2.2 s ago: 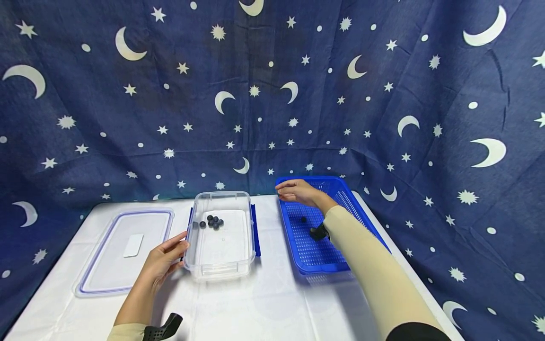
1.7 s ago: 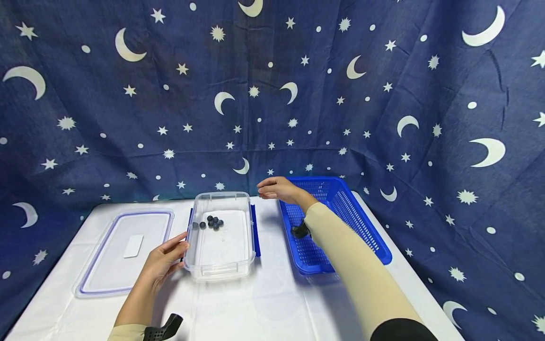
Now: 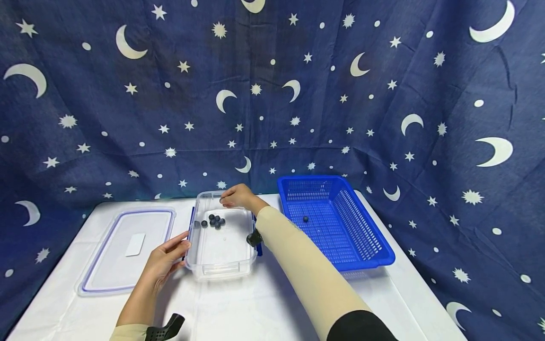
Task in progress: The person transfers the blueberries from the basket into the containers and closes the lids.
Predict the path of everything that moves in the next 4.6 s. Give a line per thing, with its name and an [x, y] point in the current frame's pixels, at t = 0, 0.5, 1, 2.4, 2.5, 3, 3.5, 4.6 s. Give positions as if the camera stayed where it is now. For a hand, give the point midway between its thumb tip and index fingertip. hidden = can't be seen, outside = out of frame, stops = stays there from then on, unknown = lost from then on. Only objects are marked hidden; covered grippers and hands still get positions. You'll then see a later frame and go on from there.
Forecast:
dark blueberry: [221, 200] [221, 212] [224, 215] stops
right hand: [221, 201] [220, 212] [224, 213] [298, 184] [305, 190] [309, 212] [306, 219] [300, 195]

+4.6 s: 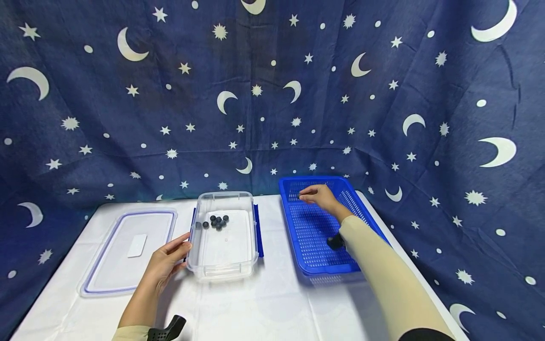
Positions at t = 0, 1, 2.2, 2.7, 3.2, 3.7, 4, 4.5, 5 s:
dark blueberry: hidden hidden [227, 205] [223, 205] [219, 215] [221, 220] hidden hidden hidden
right hand: [302, 196] [261, 185] [229, 207] [223, 207] [220, 218] [222, 224] stops

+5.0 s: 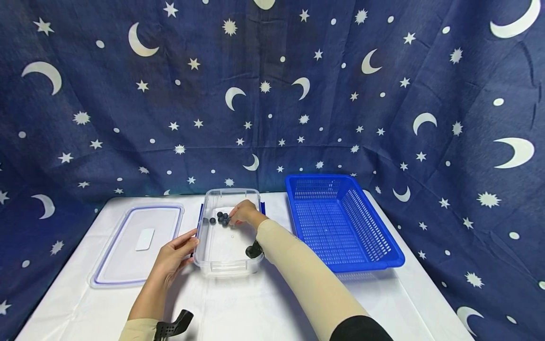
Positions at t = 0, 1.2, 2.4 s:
left hand: [198, 234] [198, 235] [106, 246]
right hand: [231, 222] [255, 197] [259, 203]

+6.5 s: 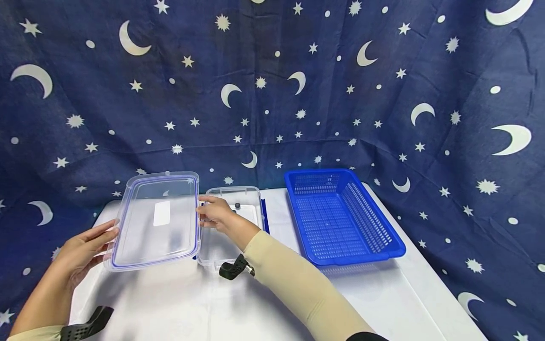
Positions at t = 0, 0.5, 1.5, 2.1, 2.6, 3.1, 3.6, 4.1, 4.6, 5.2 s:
clear plastic lid with blue seal: [158, 219] [196, 211] [227, 208] [229, 203] [231, 200] [229, 197] [229, 195] [227, 192] stops
left hand: [117, 230] [155, 217] [193, 204] [191, 201] [193, 200] [192, 199] [191, 197] [190, 205] [190, 207] [186, 202]
right hand: [195, 205] [231, 197] [261, 196] [264, 190] [266, 186] stops

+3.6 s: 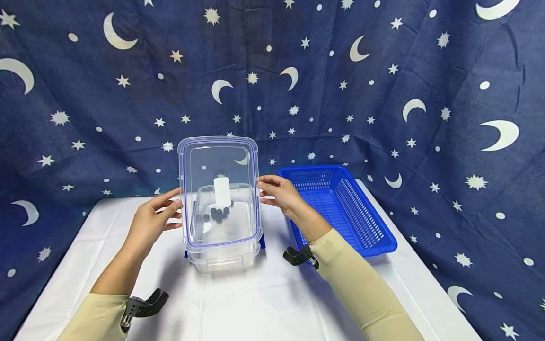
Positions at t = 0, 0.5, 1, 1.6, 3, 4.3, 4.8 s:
clear plastic lid with blue seal: [221, 193] [218, 190] [217, 187] [216, 186] [223, 204] [225, 214] [224, 215]
left hand: [181, 196] [180, 204] [180, 205] [176, 201] [180, 209] [188, 214] [189, 212]
right hand: [259, 183] [260, 182] [259, 183] [260, 184] [263, 192] [257, 199] [254, 200]

